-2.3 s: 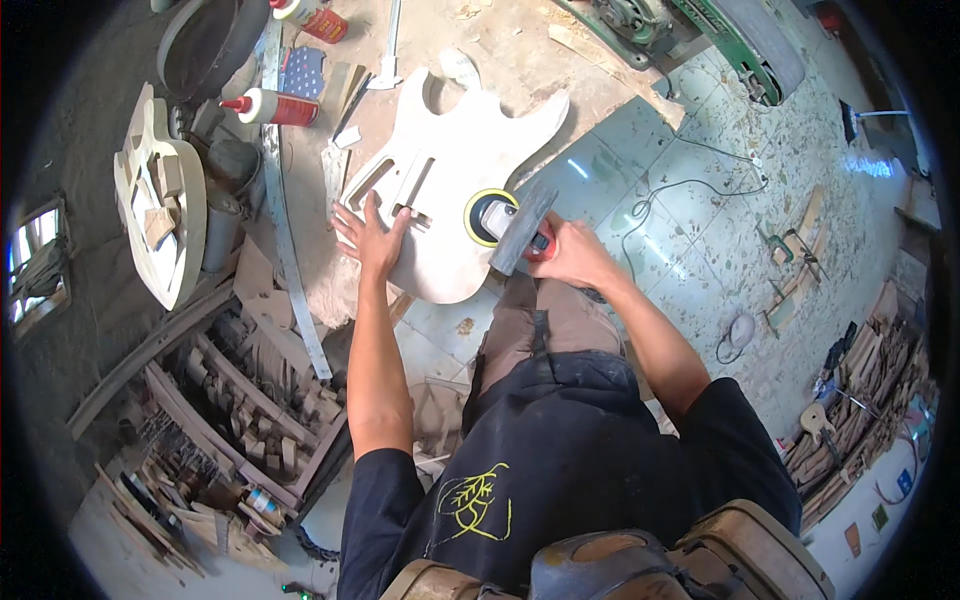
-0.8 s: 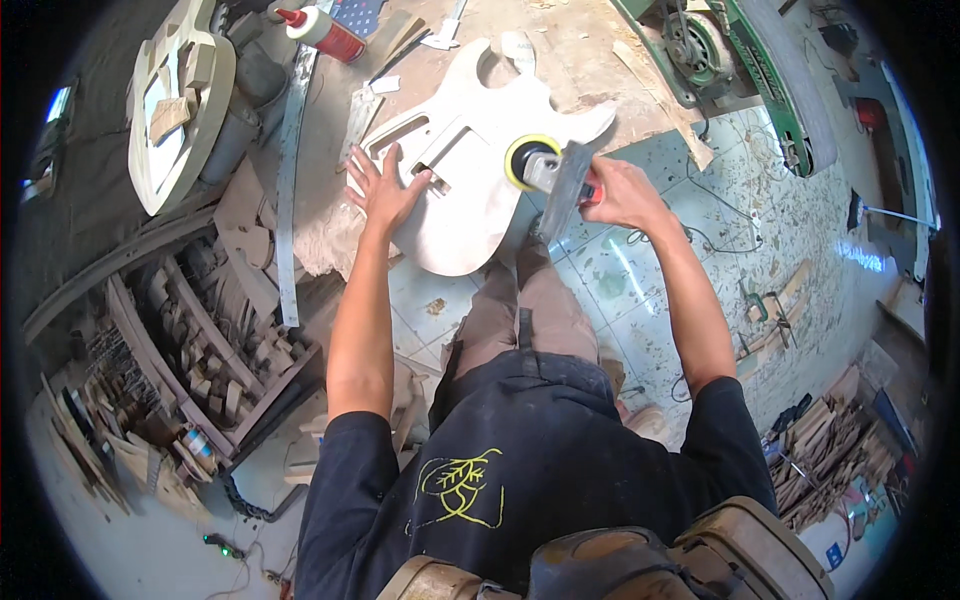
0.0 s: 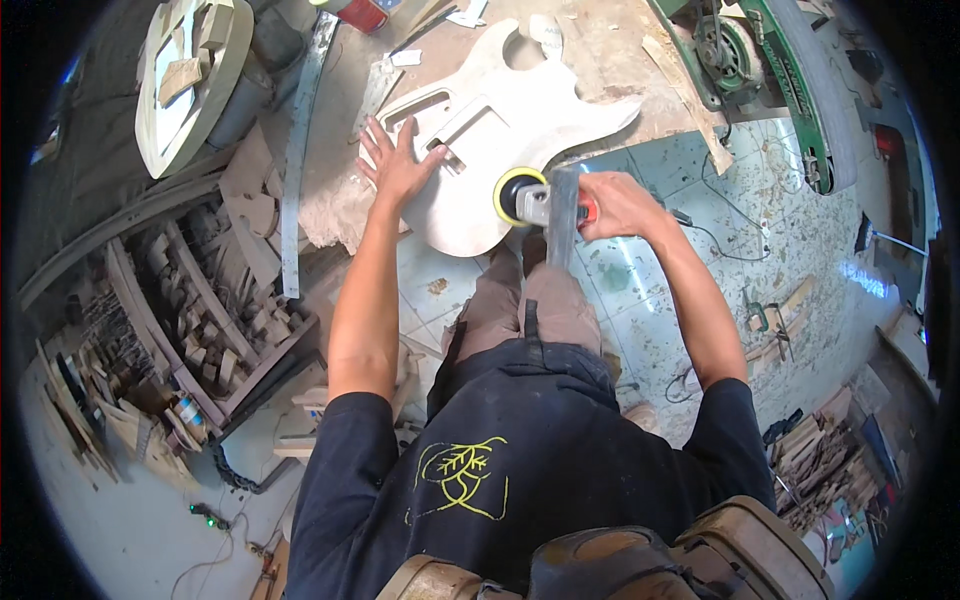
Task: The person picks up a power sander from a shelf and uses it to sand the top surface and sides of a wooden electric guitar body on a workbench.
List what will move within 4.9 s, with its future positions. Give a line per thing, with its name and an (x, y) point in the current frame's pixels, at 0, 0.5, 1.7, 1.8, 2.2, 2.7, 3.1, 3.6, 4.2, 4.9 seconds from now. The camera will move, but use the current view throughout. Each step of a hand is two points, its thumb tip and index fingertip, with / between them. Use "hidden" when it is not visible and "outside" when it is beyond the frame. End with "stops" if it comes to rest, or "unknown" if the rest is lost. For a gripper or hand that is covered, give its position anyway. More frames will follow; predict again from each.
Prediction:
red power sander with yellow pad: (559, 208) (554, 215) (545, 240) (546, 224) (550, 201) (607, 173) (632, 165) (571, 187) (567, 197) (564, 187)
right hand: (584, 228)/(581, 193) (581, 238)/(572, 204) (560, 269)/(570, 241) (555, 255)/(569, 230) (550, 233)/(568, 207) (588, 196)/(616, 186) (625, 192)/(648, 180) (588, 213)/(596, 182) (585, 223)/(589, 196) (582, 216)/(581, 181)

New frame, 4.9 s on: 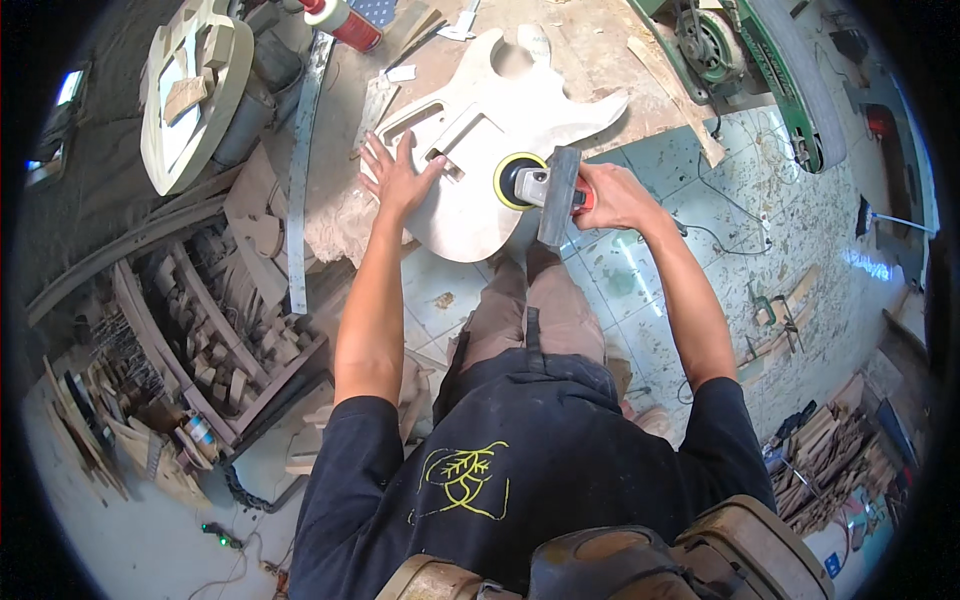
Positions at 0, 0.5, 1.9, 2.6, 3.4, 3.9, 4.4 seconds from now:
red power sander with yellow pad: (561, 190) (588, 171) (595, 164) (566, 254) (562, 204) (620, 176) (594, 168)
right hand: (581, 218)/(577, 184) (605, 201)/(610, 170) (613, 197)/(616, 159) (572, 285)/(585, 256) (562, 237)/(579, 216) (602, 196)/(626, 188) (604, 202)/(617, 176)

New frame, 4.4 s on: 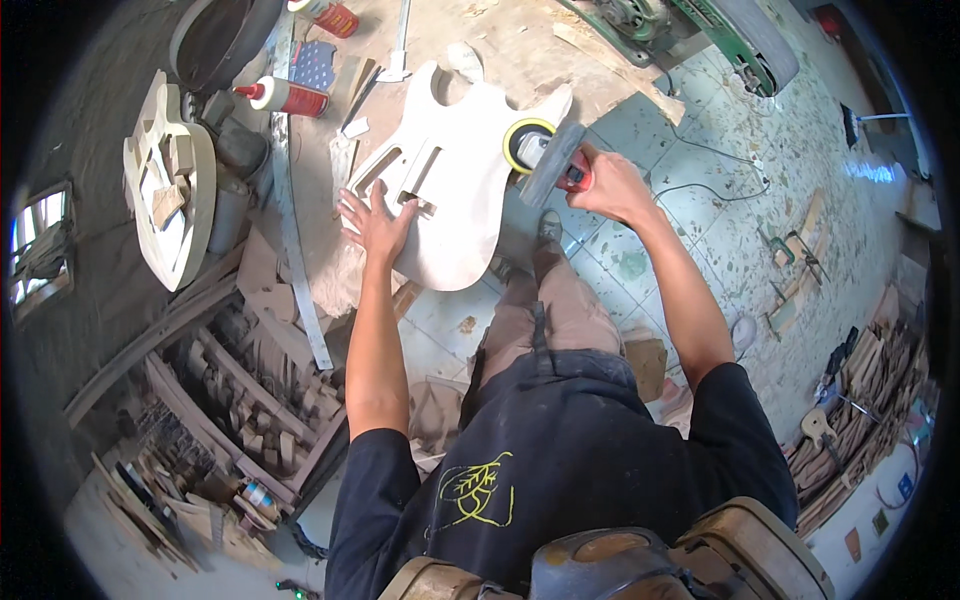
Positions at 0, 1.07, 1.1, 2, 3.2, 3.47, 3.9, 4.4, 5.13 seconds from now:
red power sander with yellow pad: (558, 163) (528, 201) (527, 202) (533, 258) (666, 199) (665, 231) (659, 258) (660, 264) (651, 277)
pale wooden electric guitar body: (447, 168) (447, 168) (447, 168) (447, 168) (455, 165) (436, 159) (400, 131) (399, 132) (476, 168)
right hand: (576, 194)/(583, 164) (557, 224)/(550, 190) (556, 225)/(549, 191) (558, 278)/(558, 248) (643, 210)/(665, 194) (647, 249)/(666, 228) (640, 275)/(656, 249) (639, 282)/(655, 259) (631, 294)/(647, 272)

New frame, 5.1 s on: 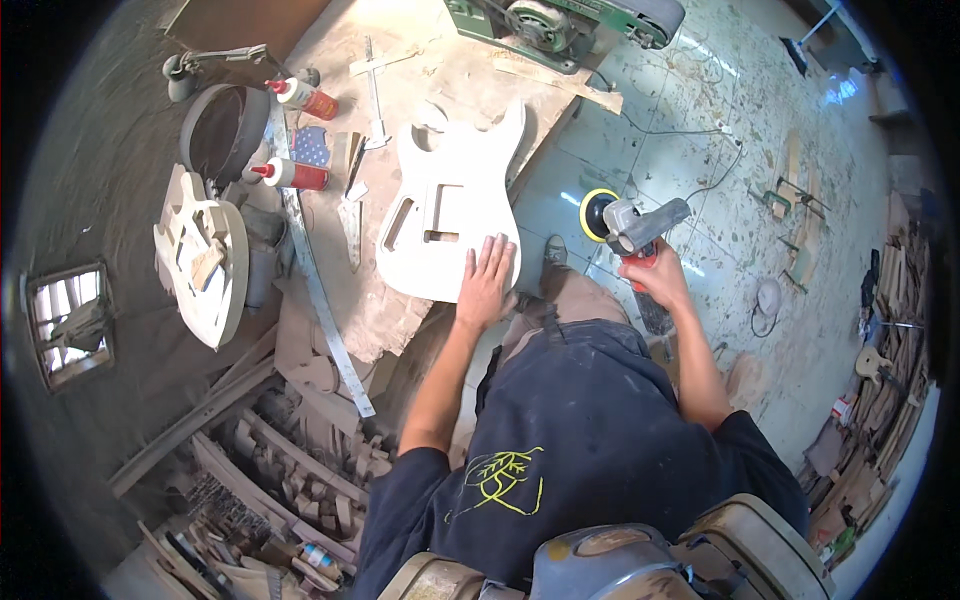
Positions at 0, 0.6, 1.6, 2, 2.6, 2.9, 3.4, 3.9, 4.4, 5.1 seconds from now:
red power sander with yellow pad: (636, 246) (592, 257) (540, 239) (533, 206) (582, 153) (620, 183) (640, 203) (637, 201) (660, 208) (652, 254)
pale wooden electric guitar body: (456, 201) (458, 203) (458, 203) (458, 203) (458, 203) (458, 203) (451, 209) (443, 205) (436, 208) (447, 203)
left hand: (506, 283)/(502, 241) (463, 175)/(443, 143) (446, 174)/(423, 148) unknown
right hand: (622, 267)/(633, 245) (597, 282)/(604, 251) (557, 264)/(561, 237) (542, 231)/(554, 210) (569, 176)/(585, 158) (606, 202)/(619, 182) (652, 198)/(634, 200) (638, 201)/(629, 203) (658, 213)/(653, 209) (640, 274)/(645, 251)

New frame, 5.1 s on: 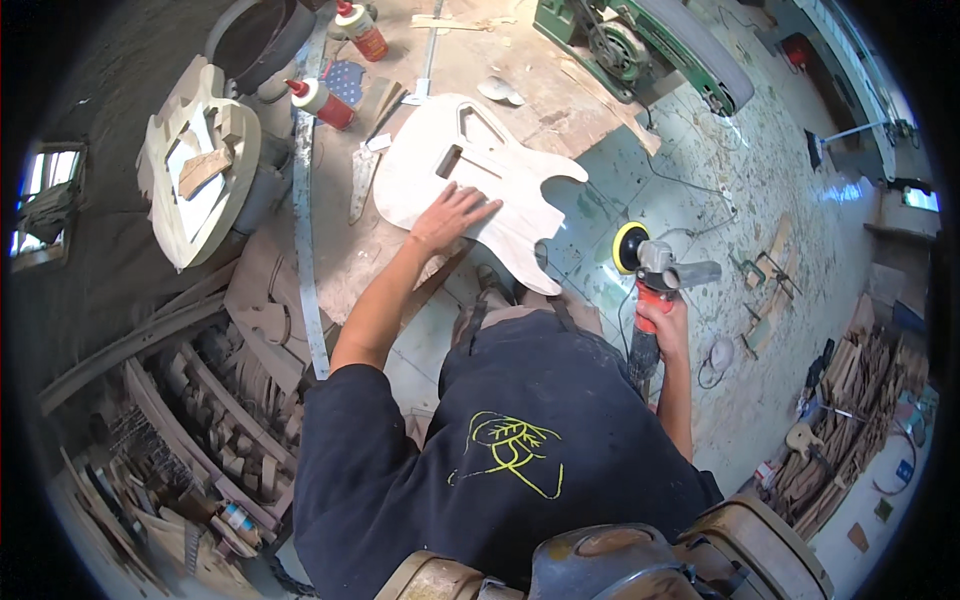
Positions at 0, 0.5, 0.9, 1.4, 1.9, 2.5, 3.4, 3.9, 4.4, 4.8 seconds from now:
red power sander with yellow pad: (654, 289) (602, 271) (598, 262) (581, 258) (580, 260) (581, 264) (586, 259) (585, 248) (581, 236) (584, 234)
left hand: (459, 232)/(501, 203) (449, 182)/(405, 143) unknown
right hand: (640, 304)/(647, 285) (596, 297)/(612, 274) (590, 288)/(608, 268) (575, 283)/(596, 255) (577, 285)/(597, 263) (577, 288)/(595, 258) (583, 283)/(601, 261) (585, 273)/(601, 250) (583, 265)/(601, 243) (582, 262)/(600, 238)

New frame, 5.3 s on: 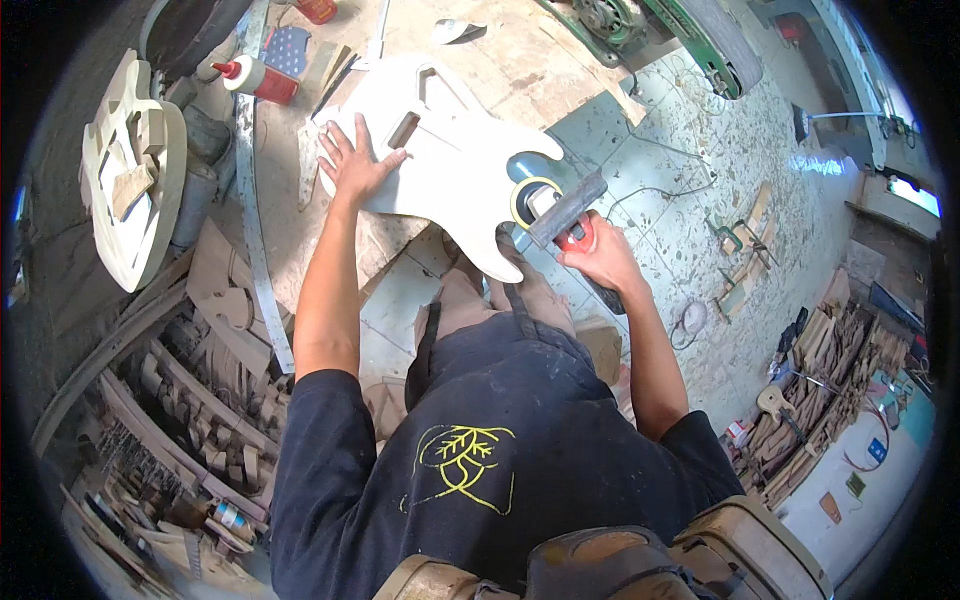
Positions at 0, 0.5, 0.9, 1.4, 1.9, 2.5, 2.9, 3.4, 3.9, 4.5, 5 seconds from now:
red power sander with yellow pad: (564, 223) (554, 226) (551, 229) (553, 242) (551, 247) (552, 244) (550, 244) (549, 222) (551, 216) (561, 220) (562, 227)
right hand: (563, 254)/(582, 227) (553, 260)/(572, 227) (553, 262)/(571, 231) (553, 274)/(573, 242) (552, 278)/(571, 245) (552, 275)/(571, 248) (551, 276)/(570, 247) (551, 256)/(571, 228) (554, 250)/(573, 224) (566, 256)/(582, 228) (567, 263)/(580, 233)

